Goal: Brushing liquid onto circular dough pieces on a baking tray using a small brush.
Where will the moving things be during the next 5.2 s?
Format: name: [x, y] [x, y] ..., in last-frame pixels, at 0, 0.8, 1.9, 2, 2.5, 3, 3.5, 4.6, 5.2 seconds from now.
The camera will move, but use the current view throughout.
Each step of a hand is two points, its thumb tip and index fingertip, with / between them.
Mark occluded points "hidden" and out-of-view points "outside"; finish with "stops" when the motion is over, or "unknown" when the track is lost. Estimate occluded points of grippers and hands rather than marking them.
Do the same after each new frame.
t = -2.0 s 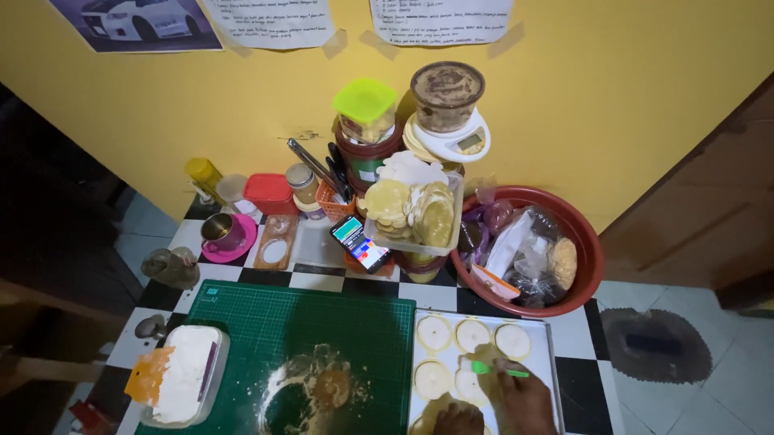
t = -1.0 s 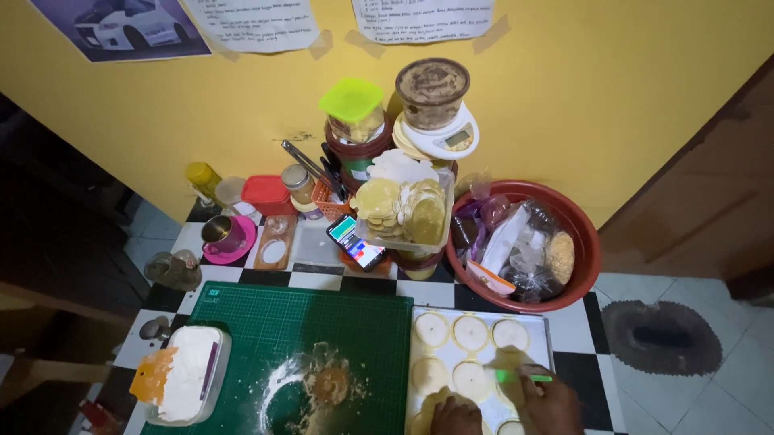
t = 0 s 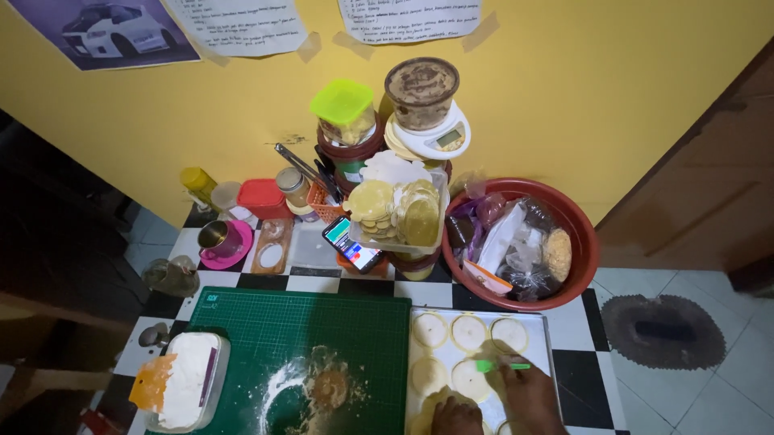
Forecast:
small green pastry brush: [499, 366] [562, 385] [544, 413] [544, 412] [561, 389] [548, 384] [570, 387] [570, 374] [593, 393]
left hand: [483, 420]/[475, 414] [482, 427]/[474, 416] [521, 433]/[512, 421] outside/[514, 420] outside/[518, 416] [526, 434]/[517, 414] outside/[517, 417] outside/[516, 422] outside/[517, 421]
right hand: [501, 359]/[500, 353] [571, 380]/[562, 379] [541, 386]/[528, 393] [540, 386]/[528, 395] [562, 377]/[556, 385] [553, 376]/[552, 384] [574, 382]/[569, 384] [575, 373]/[568, 371] [610, 382]/[593, 390]

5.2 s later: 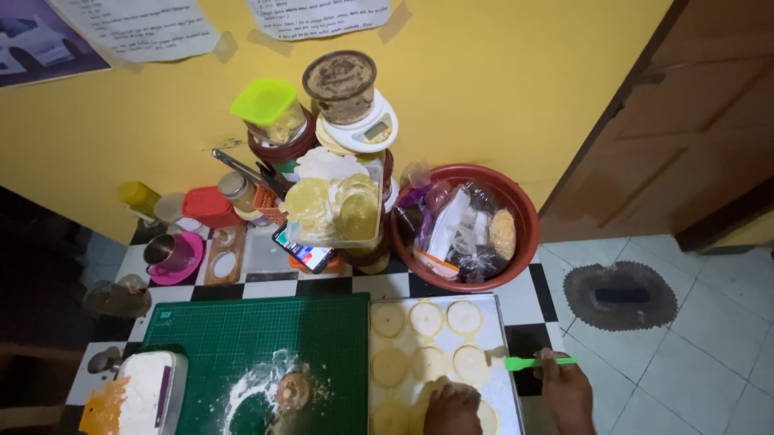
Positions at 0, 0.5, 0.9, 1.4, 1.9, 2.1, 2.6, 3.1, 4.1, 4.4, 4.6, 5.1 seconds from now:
small green pastry brush: [535, 362] [515, 407] [498, 391] [498, 393] [508, 395] [510, 400] [459, 386] [454, 385] [478, 368] [485, 392] [465, 407] [440, 405]
left hand: [473, 421]/[473, 399] [447, 410]/[454, 393] [465, 417]/[469, 393] [466, 417]/[466, 398] [437, 406]/[450, 394] [412, 401]/[415, 401] [413, 411]/[421, 399] [420, 415]/[426, 396] [363, 376]/[369, 363] [373, 392]/[374, 378] [372, 397]/[375, 381] [373, 418]/[378, 392]
right hand: [547, 350]/[535, 360] [505, 374]/[504, 397] [488, 349]/[483, 366] [487, 356]/[481, 353] [498, 358]/[497, 365] [504, 368]/[499, 377] [451, 362]/[444, 345] [443, 356]/[439, 347] [471, 341]/[467, 349] [475, 358]/[473, 375] [445, 373]/[446, 380] [421, 368]/[428, 372]

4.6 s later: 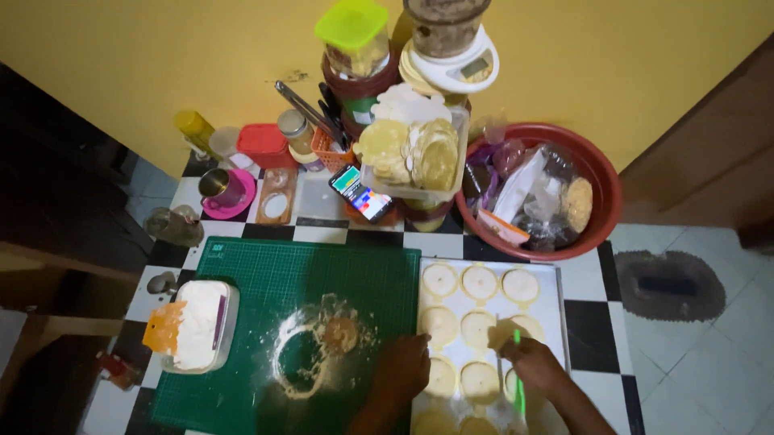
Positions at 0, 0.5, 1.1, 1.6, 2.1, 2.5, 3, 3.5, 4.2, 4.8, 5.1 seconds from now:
small green pastry brush: [519, 375] [495, 369] [498, 370] outside outside outside outside [507, 413] [509, 413] [476, 328] [468, 277]
left hand: [428, 352]/[429, 338] [425, 371]/[430, 348] [420, 375]/[429, 348] [460, 434]/[470, 404] outside/[472, 405] outside/[473, 403] [464, 427]/[473, 395] [462, 400]/[467, 357] [462, 396]/[466, 358] [420, 328]/[423, 296] [427, 327]/[437, 297]
right hand: [502, 340]/[498, 347] [480, 331]/[482, 336] [480, 337]/[487, 348] [488, 415]/[493, 426] [491, 421]/outside [490, 421]/[488, 428] [495, 389]/[498, 404] [497, 381]/[500, 374] [496, 373]/[493, 383] [470, 300]/[469, 301] [470, 271]/[473, 274]

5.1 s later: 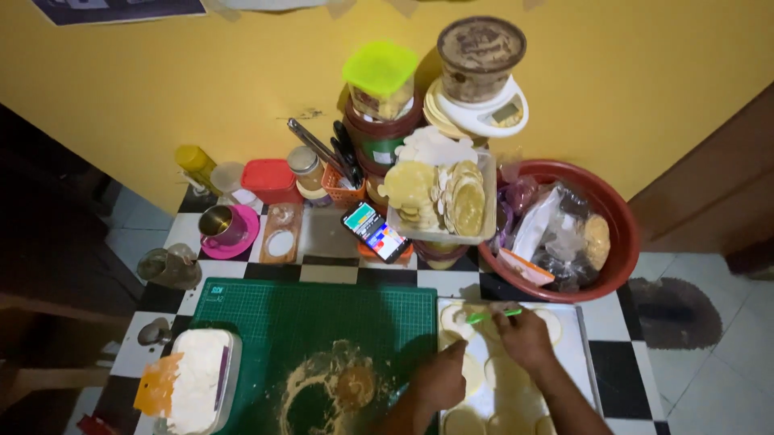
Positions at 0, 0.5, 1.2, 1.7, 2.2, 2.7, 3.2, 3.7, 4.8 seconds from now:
small green pastry brush: [492, 317] [497, 323] [493, 315] [482, 311] [492, 317] [548, 316] [554, 327] [544, 330] [544, 325]
left hand: [457, 375]/[463, 340] [454, 379]/[459, 354] [455, 379]/[460, 353] [456, 382]/[458, 362] [456, 384]/[459, 356] [478, 381]/[483, 360] [511, 380]/[510, 359] [508, 381]/[510, 357] [509, 382]/[512, 351]
right hand: [495, 310]/[497, 313] [497, 317]/[495, 318] [496, 311]/[494, 311] [487, 305]/[488, 304] [499, 312]/[500, 316] [553, 311]/[551, 314] [546, 322]/[542, 326] [546, 328]/[540, 321] [549, 332]/[544, 318]

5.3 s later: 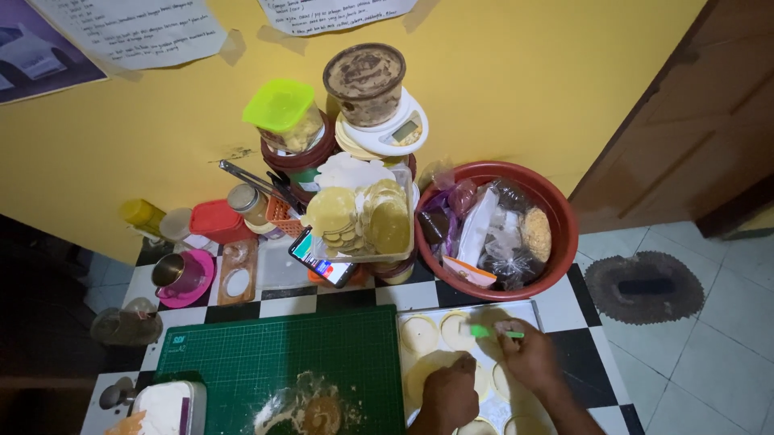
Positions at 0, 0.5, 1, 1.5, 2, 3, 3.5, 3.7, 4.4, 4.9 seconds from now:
small green pastry brush: [492, 332] [497, 326] [486, 321] [502, 315] [476, 327] hidden hidden hidden [551, 315] [545, 321]
left hand: [466, 393]/[468, 362] [465, 391]/[468, 359] [464, 388]/[467, 363] [464, 391]/[466, 356] [463, 392]/[465, 356] [461, 392]/[466, 361] [464, 388]/[464, 361] [460, 390]/[464, 361] [506, 389]/[510, 361] [514, 384]/[514, 353]
right hand: [501, 332]/[500, 325] [501, 326]/[500, 321] [492, 325]/[487, 317] [510, 319]/[509, 313] [496, 343]/[489, 336] [479, 348]/[479, 340] [478, 346]/[480, 337] [483, 344]/[483, 336] [560, 312]/[556, 312] [550, 314]/[546, 316]

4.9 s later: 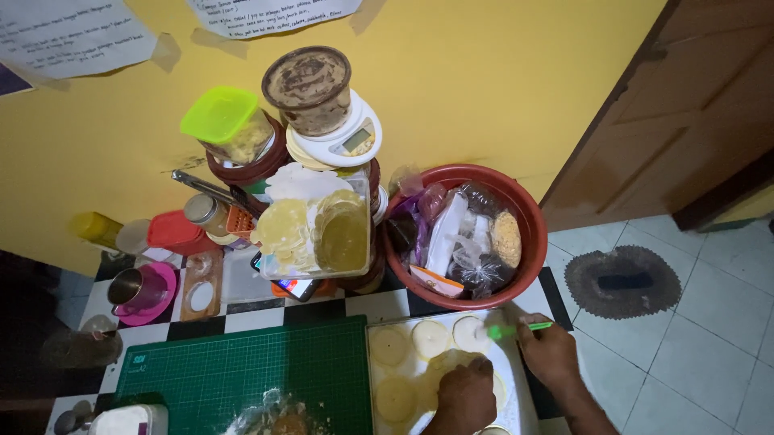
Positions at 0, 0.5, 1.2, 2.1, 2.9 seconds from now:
small green pastry brush: [514, 330] [498, 332] [493, 329] [503, 328] [519, 341]
right hand: [518, 324]/[515, 324] [506, 334]/[503, 328] [505, 330]/[500, 319] [513, 332]/[507, 325] [528, 336]/[522, 336]

